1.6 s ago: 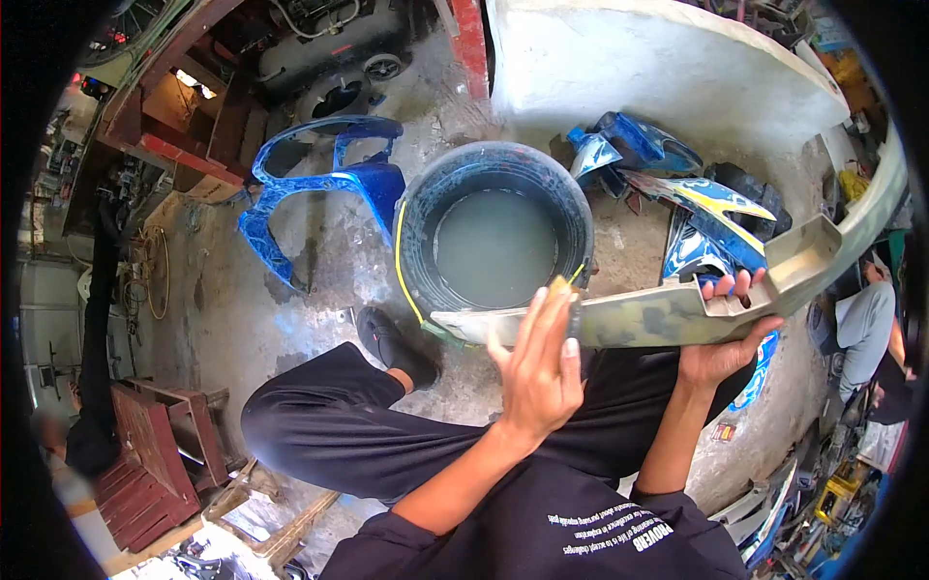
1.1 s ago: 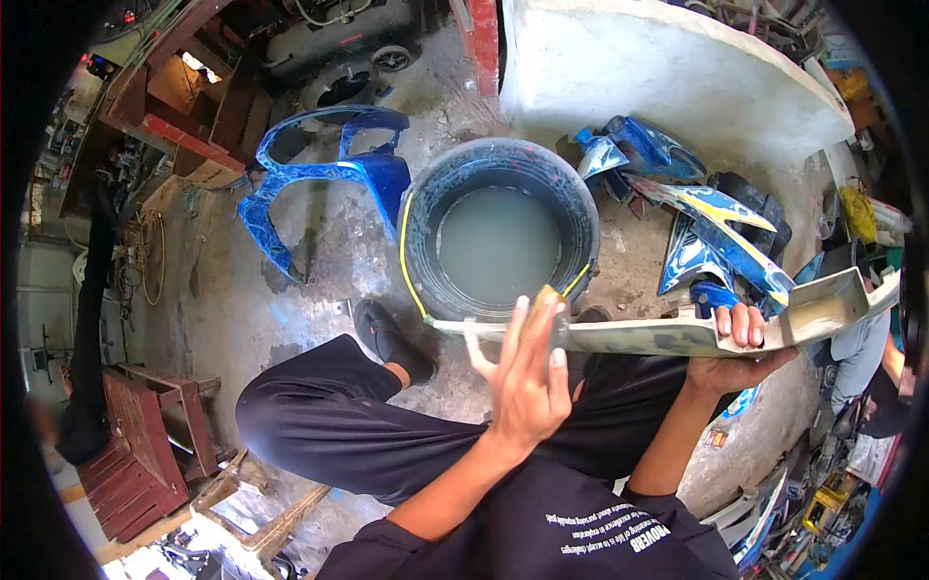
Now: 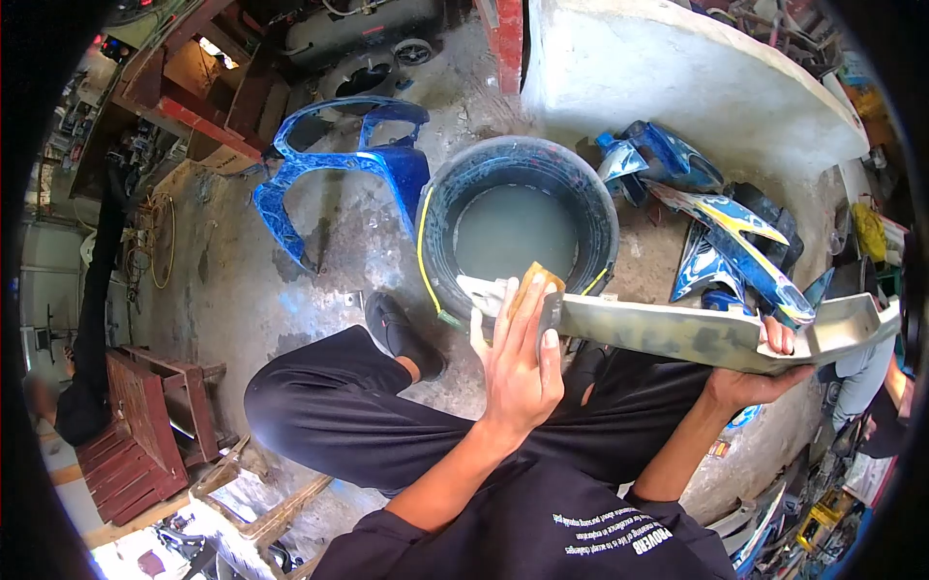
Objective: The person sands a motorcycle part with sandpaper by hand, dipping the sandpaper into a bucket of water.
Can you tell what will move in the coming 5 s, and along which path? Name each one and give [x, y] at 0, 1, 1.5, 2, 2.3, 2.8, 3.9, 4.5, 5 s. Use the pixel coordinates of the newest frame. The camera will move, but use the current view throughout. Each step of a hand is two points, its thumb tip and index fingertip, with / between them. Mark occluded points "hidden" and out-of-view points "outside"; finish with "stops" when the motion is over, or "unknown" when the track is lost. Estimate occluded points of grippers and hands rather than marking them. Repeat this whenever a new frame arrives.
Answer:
long cream and grey motorcycle fairing panel: [748, 351] [730, 356] [723, 355] [723, 355] [721, 354] [720, 352] [721, 357] [715, 354] [714, 352]
folded tan sandpaper: [543, 294] [503, 315] [469, 313] [497, 319] [506, 319] [481, 312] [562, 306] [503, 304] [539, 303]
left hand: [547, 333]/[545, 290] [507, 344]/[488, 314] [486, 331]/[472, 309] [499, 336]/[483, 316] [506, 337]/[496, 312] [501, 333]/[485, 309] [564, 339]/[559, 301] [517, 328]/[502, 295] [546, 333]/[534, 297]
right hand: [811, 371]/[788, 352] [809, 379]/[777, 365] [807, 380]/[781, 357] [807, 383]/[778, 356] [804, 385]/[797, 337] [804, 382]/[799, 333] [800, 381]/[793, 336] [798, 375]/[788, 333] [798, 375]/[784, 336]

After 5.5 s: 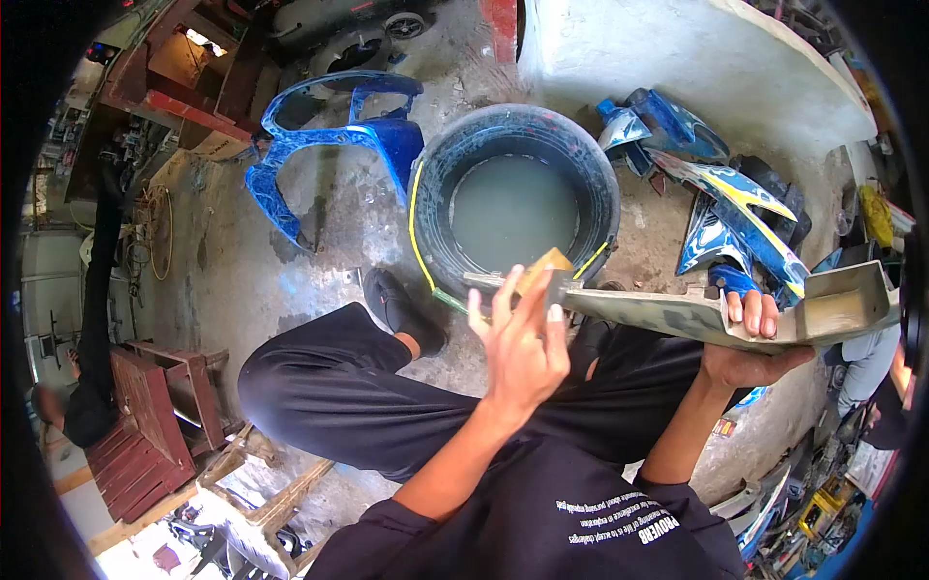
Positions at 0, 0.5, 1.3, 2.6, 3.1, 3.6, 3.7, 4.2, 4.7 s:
long cream and grey motorcycle fairing panel: [726, 331] [725, 329] [727, 332] [733, 333] [735, 330] [732, 325] [736, 319] [740, 269] [736, 281]
folded tan sandpaper: [550, 273] [516, 266] [599, 267] [625, 275] [658, 269] [665, 267] [626, 265] [612, 239] [602, 244]
left hand: [550, 309]/[538, 271] [525, 302]/[509, 264] [612, 322]/[618, 274] [618, 335]/[632, 284] [648, 332]/[659, 284] [651, 326]/[669, 277] [620, 315]/[631, 270] [608, 295]/[613, 245] [599, 295]/[604, 251]
right hand: [812, 361]/[800, 316] [810, 359]/[803, 304] [808, 362]/[801, 311] [807, 356]/[790, 312] [803, 344]/[793, 290] [802, 339]/[781, 285] [803, 334]/[782, 276] [805, 272]/[740, 230] [808, 287]/[752, 249]

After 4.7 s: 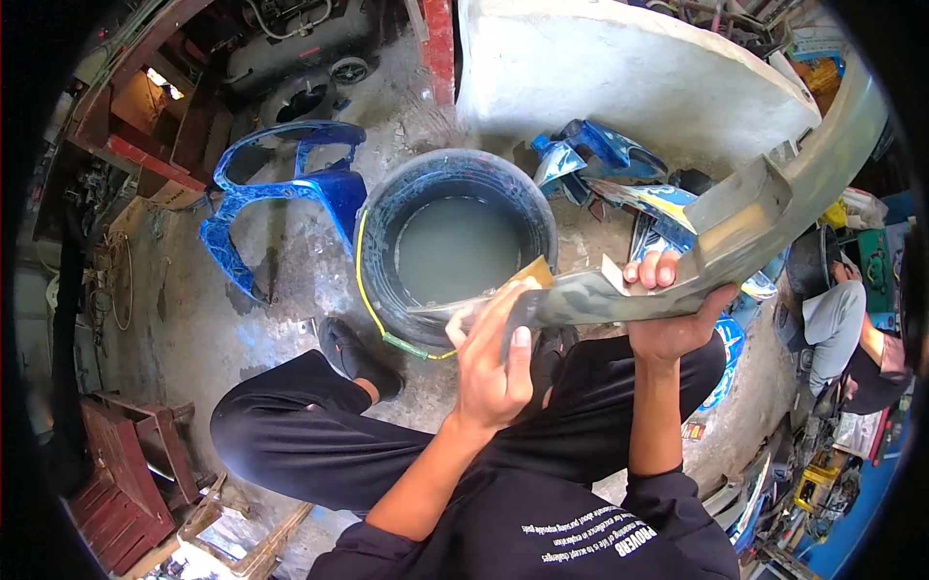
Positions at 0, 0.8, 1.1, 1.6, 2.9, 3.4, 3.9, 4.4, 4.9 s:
long cream and grey motorcycle fairing panel: [665, 302] [674, 307] [675, 308] [674, 309] [682, 309] stops
folded tan sandpaper: [530, 284] [499, 258] [609, 278] [593, 261] [450, 293] [442, 291] [419, 300] [434, 299] [455, 303]
left hand: [531, 332]/[533, 291] [501, 323]/[502, 287] [599, 323]/[604, 269] [586, 316]/[592, 265] [458, 305]/[452, 290] [447, 307]/[439, 291] [433, 315]/[420, 295] [444, 320]/[436, 301] [449, 328]/[443, 303]
right hand: [741, 294]/[677, 270] [753, 300]/[708, 262] [751, 305]/[707, 262] [747, 305]/[686, 274] [757, 310]/[710, 267] [753, 301]/[698, 266] [756, 303]/[707, 267] [758, 306]/[710, 271] [762, 309]/[724, 263]

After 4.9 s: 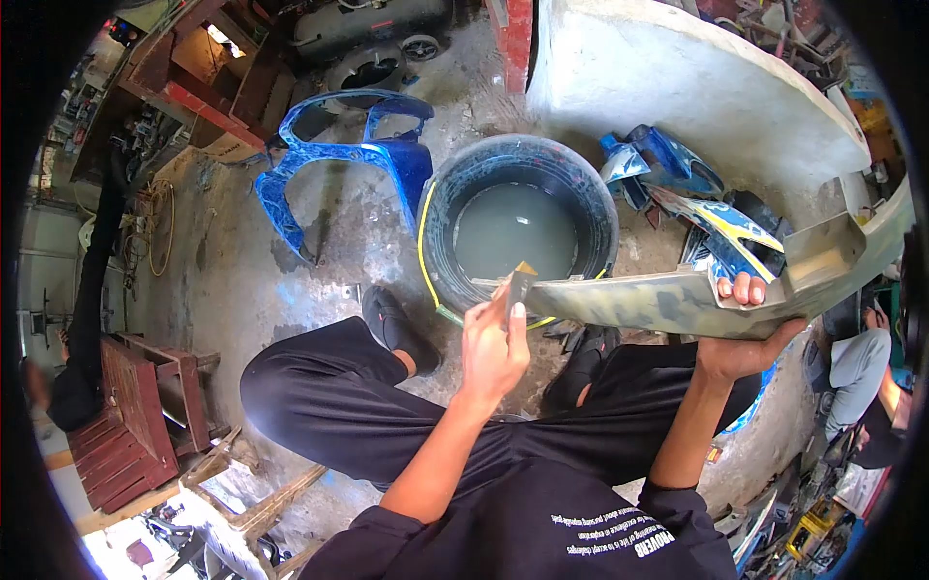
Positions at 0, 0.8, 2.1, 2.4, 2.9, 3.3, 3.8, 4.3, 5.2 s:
long cream and grey motorcycle fairing panel: [734, 318] [704, 303] [679, 317] stops
folded tan sandpaper: [520, 283] [513, 276] [471, 303] [477, 315] [474, 324] [477, 320] [483, 334] [510, 328] [474, 328]
left hand: [511, 306]/[507, 281] [519, 309]/[517, 274] [468, 333]/[480, 297] [484, 356]/[496, 315] [471, 344]/[467, 327] [477, 350]/[474, 324] [478, 360]/[490, 321] [496, 352]/[512, 316] [491, 350]/[489, 334]
right hand: [805, 329]/[778, 279] [778, 312]/[764, 283] [765, 310]/[755, 290] stops

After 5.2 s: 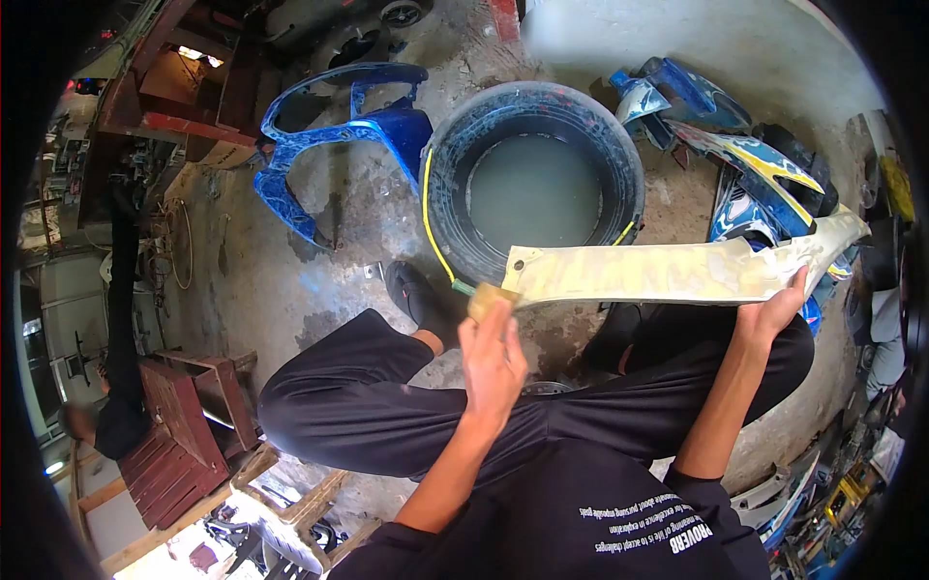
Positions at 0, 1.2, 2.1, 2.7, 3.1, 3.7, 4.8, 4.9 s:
folded tan sandpaper: [492, 303] [493, 300] [492, 283] [519, 289] [516, 286] [496, 281] [494, 279] [524, 288]
left hand: [513, 325]/[509, 307] [513, 322]/[512, 314] [519, 307]/[514, 287] [522, 309]/[519, 289] [519, 306]/[516, 298] [513, 306]/[514, 286] [509, 302]/[509, 287] [517, 305]/[516, 292]

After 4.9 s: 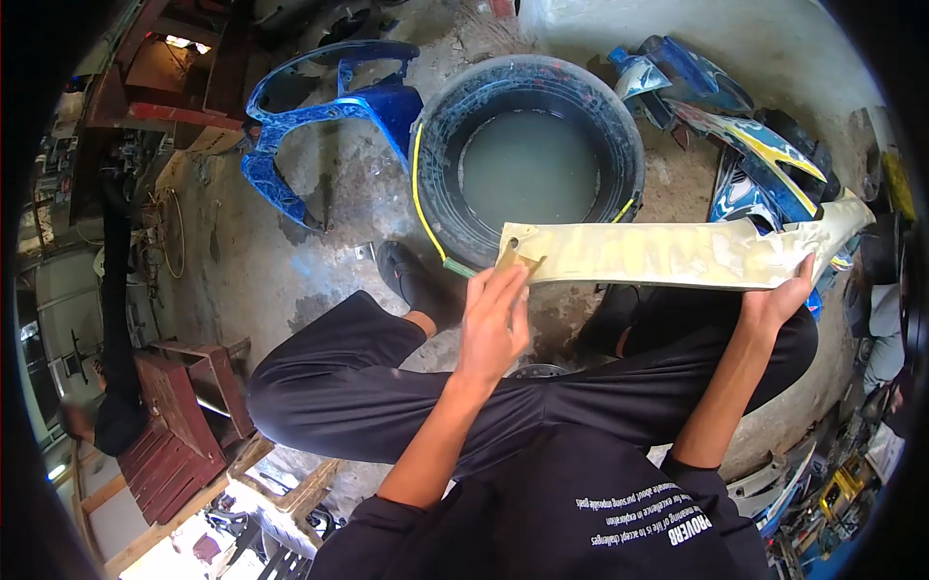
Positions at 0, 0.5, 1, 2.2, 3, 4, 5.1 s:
folded tan sandpaper: [518, 267] [476, 254] [498, 262] [511, 263] [493, 251] [483, 277] [504, 247]
left hand: [511, 285]/[510, 271] [491, 272]/[486, 260] [505, 284]/[506, 261] [511, 287]/[517, 260] [507, 281]/[505, 260] [503, 296]/[500, 276] [516, 273]/[509, 255]

